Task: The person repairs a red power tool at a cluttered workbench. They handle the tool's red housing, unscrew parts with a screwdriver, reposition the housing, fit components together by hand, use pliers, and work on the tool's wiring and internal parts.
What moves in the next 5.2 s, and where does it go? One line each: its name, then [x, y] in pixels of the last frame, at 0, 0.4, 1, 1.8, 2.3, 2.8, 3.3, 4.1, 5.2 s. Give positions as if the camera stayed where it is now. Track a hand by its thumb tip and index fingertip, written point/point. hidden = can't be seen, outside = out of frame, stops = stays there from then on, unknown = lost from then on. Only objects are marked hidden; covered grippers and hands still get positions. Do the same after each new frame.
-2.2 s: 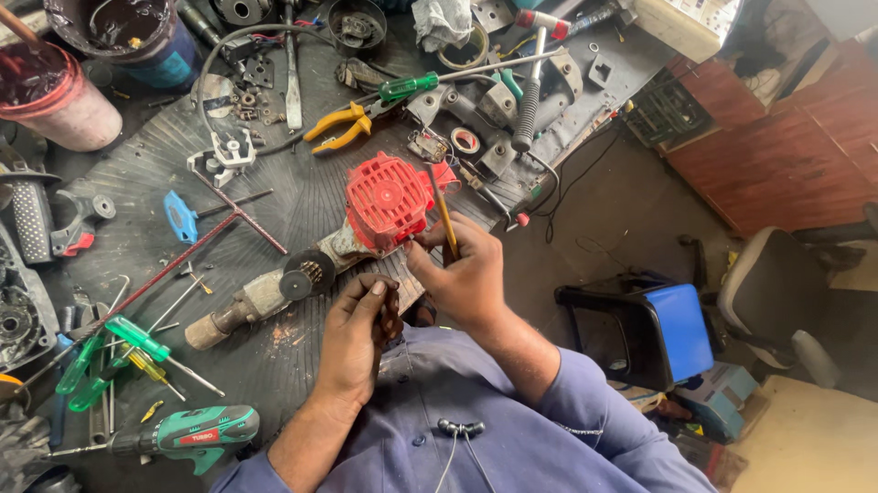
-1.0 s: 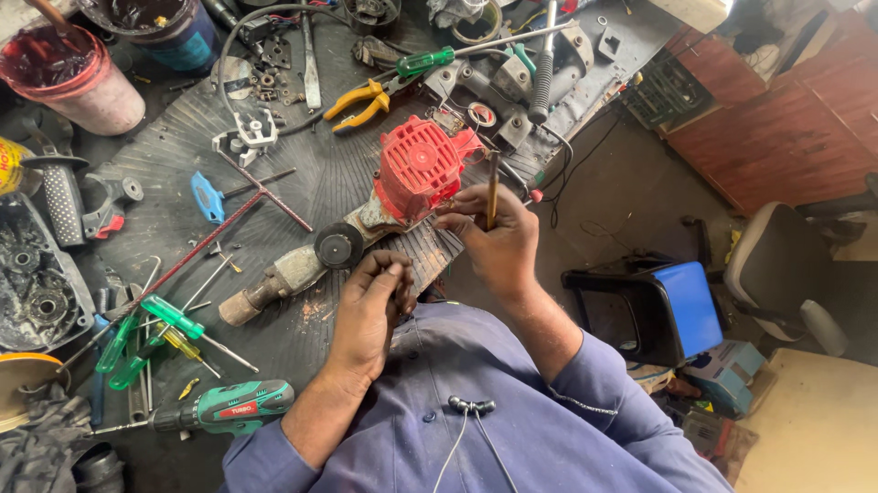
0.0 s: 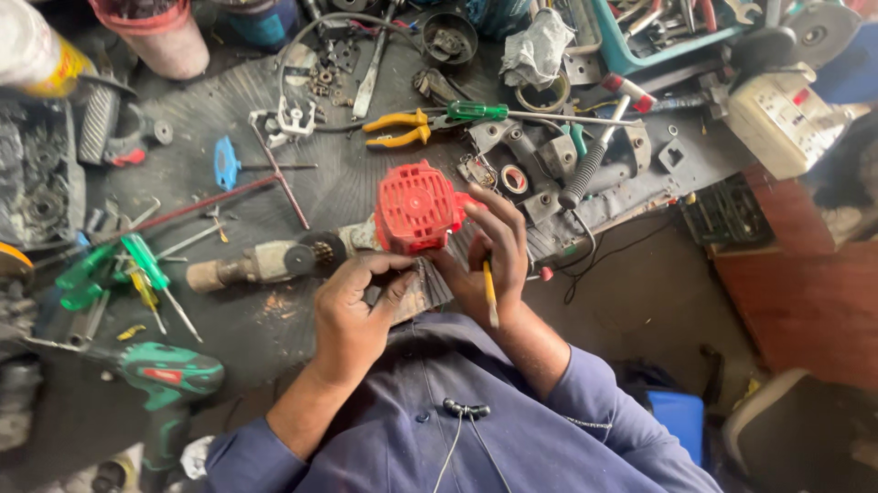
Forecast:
red and grey power tool: [384, 230] [394, 227] [394, 224] stops
yellow-shaft screwdriver with green handle: [487, 277] [490, 270] [497, 266] [495, 260] [493, 260] [492, 262] [490, 274] stops
left hand: [411, 276]/[401, 263] [422, 265]/[416, 253] [426, 259]/[413, 255] [427, 255]/[365, 205] [425, 254]/[369, 199] [431, 257]/[370, 202] [429, 253]/[374, 205] [420, 252]/[390, 195] [424, 253]/[399, 183]
right hand: [427, 251]/[468, 212] [437, 251]/[448, 198] stops

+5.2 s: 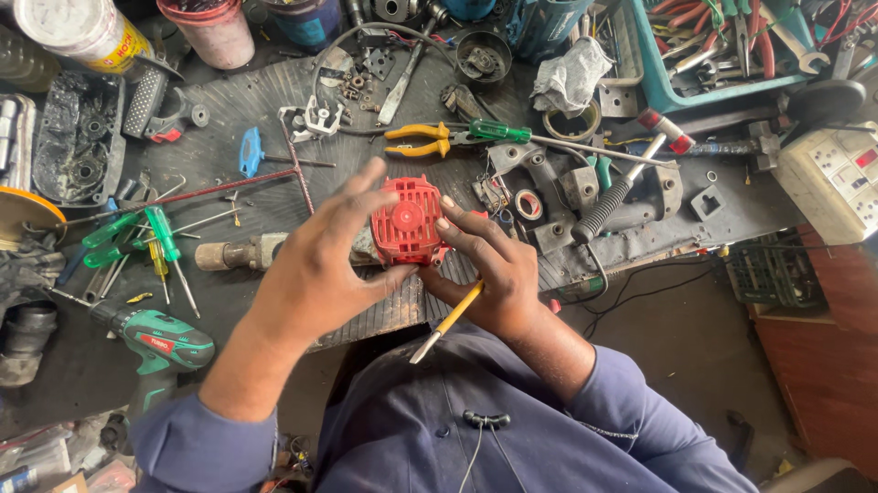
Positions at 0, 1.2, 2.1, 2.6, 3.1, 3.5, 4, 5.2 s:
red and grey power tool: [390, 230] [393, 232] [373, 246] stops
yellow-shaft screwdriver with green handle: [466, 301] [481, 297] [450, 344] [445, 397] [436, 411] [426, 411] [424, 406] [388, 426]
left hand: [406, 272]/[385, 198] [401, 276]/[380, 196] [424, 318]/[437, 298] [426, 314]/[440, 302] [426, 311]/[447, 291] [418, 308]/[441, 296] [424, 372]/[443, 374] outside
right hand: [423, 271]/[441, 225] [418, 275]/[442, 230] [438, 382]/[462, 354] [431, 470]/[458, 445] [414, 490]/[450, 468] [405, 489]/[437, 477] outside/[417, 480] outside

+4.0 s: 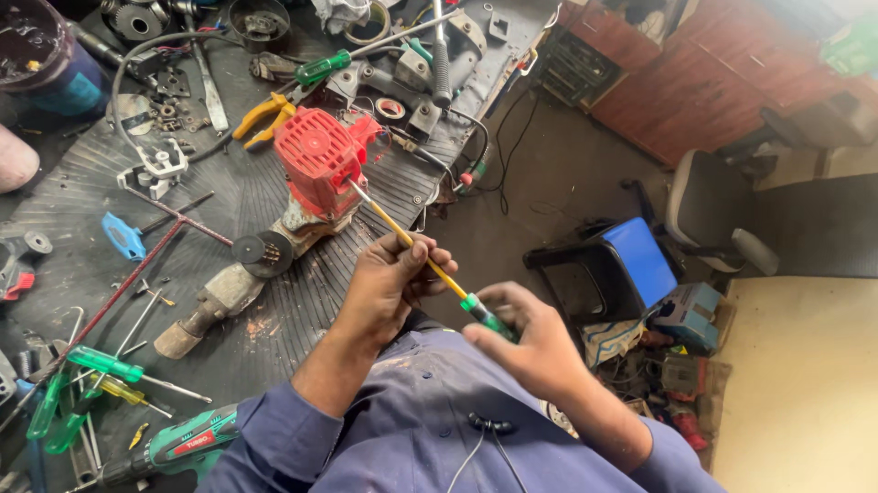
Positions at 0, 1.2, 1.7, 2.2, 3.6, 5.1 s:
red and grey power tool: [305, 208] [305, 208] [305, 208] [309, 189] [311, 218] [328, 213]
yellow-shaft screwdriver with green handle: [439, 271] [428, 290] [125, 264] [144, 260] stops
left hand: [419, 244]/[433, 239] [468, 319]/[481, 304] [140, 276]/[125, 265] [230, 172]/[212, 164] [316, 282]/[237, 292] [444, 274]/[426, 257]
right hand: [474, 326]/[476, 313] [516, 314]/[497, 343] [420, 253]/[456, 146] [376, 144]/[350, 105] [395, 228]/[403, 228] [462, 200]/[463, 199]

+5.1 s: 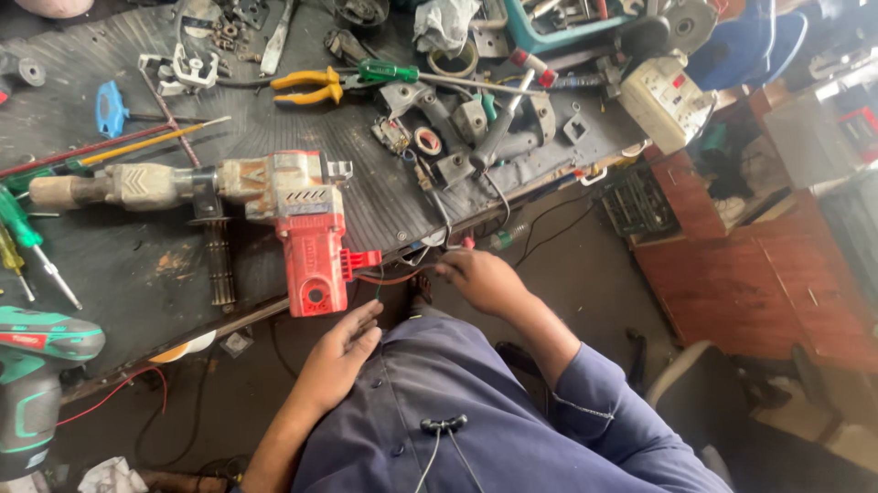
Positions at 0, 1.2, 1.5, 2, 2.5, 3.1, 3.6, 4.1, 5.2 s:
small grey square frame piece: [576, 129] [580, 118] [518, 191] [452, 253] [447, 258] [419, 264] [424, 257] [366, 267] [372, 255]
left hand: [376, 329]/[374, 301] [380, 265]/[378, 264] [404, 280]/[397, 275] [410, 276]/[406, 272] [412, 278]/[405, 274] [408, 273]/[399, 269] [431, 268]/[416, 260] [350, 280]/[342, 272] [366, 269]/[360, 275]
right hand: [439, 270]/[442, 269] [563, 131]/[575, 99] [543, 168]/[512, 167] [472, 272]/[445, 241] [462, 276]/[431, 239] [439, 266]/[425, 269] [432, 252]/[434, 264] [441, 266]/[436, 263] [388, 246]/[377, 240]

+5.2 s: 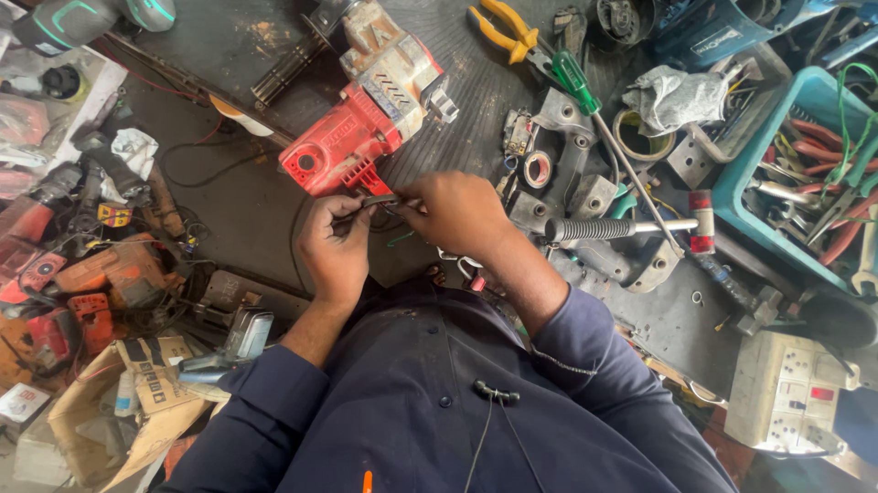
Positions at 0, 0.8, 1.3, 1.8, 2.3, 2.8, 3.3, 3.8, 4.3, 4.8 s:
red and grey power tool: [373, 99] [373, 99] [373, 99] [373, 99] [373, 99] [372, 84] [367, 92] [376, 86] [403, 78] [406, 69]
small grey square frame piece: [380, 201] [366, 186] [363, 184] [363, 184] [366, 182] [369, 180] [372, 188] [372, 188] hidden hidden
left hand: [368, 208]/[357, 204] [358, 202]/[383, 206] [357, 257]/[360, 236] [242, 196]/[252, 179] [277, 200]/[286, 116] [292, 181]/[306, 115] [297, 206]/[309, 113] [332, 183]/[317, 90] [378, 190]/[369, 88] outside
right hand: [399, 210]/[401, 198] [386, 190]/[393, 184] [429, 188]/[434, 166] [321, 277]/[317, 262] [316, 215]/[370, 163] [385, 200]/[388, 196] [373, 207]/[395, 181] [385, 196]/[392, 184] [444, 170]/[450, 152] [449, 173]/[451, 163]

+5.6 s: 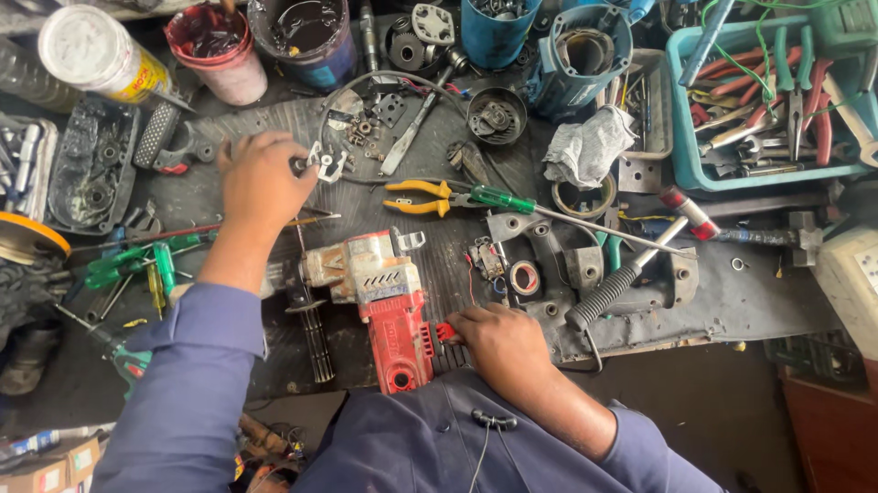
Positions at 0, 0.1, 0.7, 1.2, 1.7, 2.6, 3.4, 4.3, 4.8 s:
red and grey power tool: [377, 285] [377, 285] [377, 285] [377, 285] [377, 285] [377, 285] [382, 291] [336, 350] [310, 399]
small grey square frame piece: hidden hidden hidden hidden hidden [537, 328] [436, 335] [412, 365] [409, 411]
left hand: [319, 169]/[304, 152] [316, 169]/[302, 150] [360, 141]/[341, 83] [348, 168]/[331, 135] [319, 187]/[283, 127] [296, 346]/[269, 319] [420, 258]/[403, 234] [296, 341]/[296, 288] [279, 433]/[258, 363]
right hand: [464, 338]/[454, 322] [463, 339]/[454, 324] [470, 336]/[461, 325] [469, 339]/[461, 327] [468, 337]/[459, 326] [524, 344]/[530, 325] [459, 345]/[452, 336] [402, 403]/[418, 353] [385, 441]/[398, 376]

